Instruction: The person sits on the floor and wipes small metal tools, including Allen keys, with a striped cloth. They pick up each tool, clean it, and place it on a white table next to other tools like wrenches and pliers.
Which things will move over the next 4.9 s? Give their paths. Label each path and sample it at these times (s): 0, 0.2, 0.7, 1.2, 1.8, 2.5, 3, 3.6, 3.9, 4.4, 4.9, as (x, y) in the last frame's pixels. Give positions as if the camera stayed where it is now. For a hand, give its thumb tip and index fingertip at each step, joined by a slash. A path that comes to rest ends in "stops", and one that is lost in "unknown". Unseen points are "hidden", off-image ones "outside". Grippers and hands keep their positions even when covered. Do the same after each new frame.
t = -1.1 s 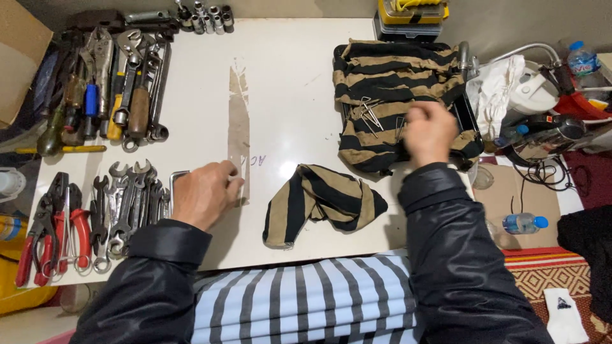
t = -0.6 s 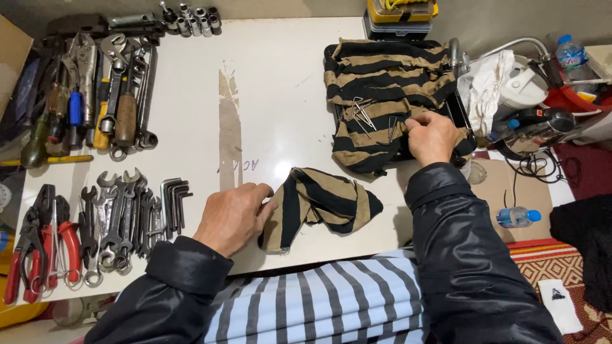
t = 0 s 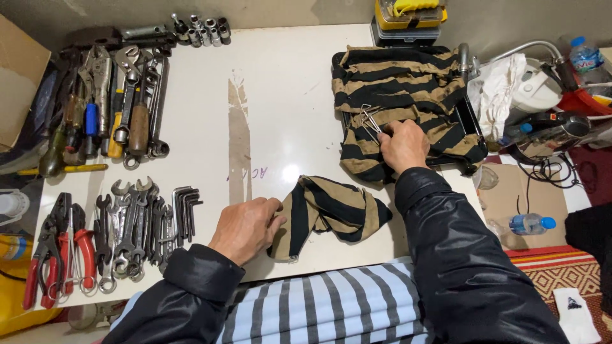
black and tan striped wiping cloth: (330, 211) (330, 211) (330, 211) (330, 211) (330, 211) (330, 211) (330, 211) (330, 211) (303, 216) (300, 186) (298, 213)
small silver Allen key: hidden hidden (371, 123) (371, 125) (372, 125) (371, 124) (337, 123) (280, 156) (281, 159) (286, 163) (299, 176)
left hand: (279, 217)/(277, 211) (278, 218)/(277, 212) (281, 219)/(279, 214) (285, 221)/(281, 215) (284, 223)/(280, 215) (285, 224)/(281, 215) (299, 169)/(301, 164) (287, 153)/(293, 153) (284, 159)/(289, 153) (284, 171)/(293, 173) (298, 181)/(305, 185)
right hand: (381, 135)/(387, 130) (381, 134)/(386, 134) (384, 137)/(387, 136) (385, 139)/(385, 141) (383, 139)/(385, 144) (389, 137)/(387, 135) (349, 138)/(345, 128) (296, 191)/(303, 179) (324, 203)/(315, 191) (325, 146)/(325, 142) (303, 165)/(301, 169)

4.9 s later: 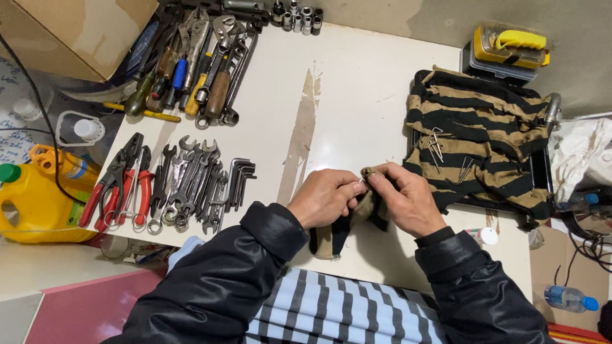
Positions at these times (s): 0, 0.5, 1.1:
black and tan striped wiping cloth: (352, 216) (363, 222) (359, 225)
left hand: (359, 186)/(364, 191) (363, 182)/(367, 183) (366, 177)/(370, 178)
right hand: (371, 172)/(366, 175) (376, 168)/(374, 184) (388, 164)/(381, 172)

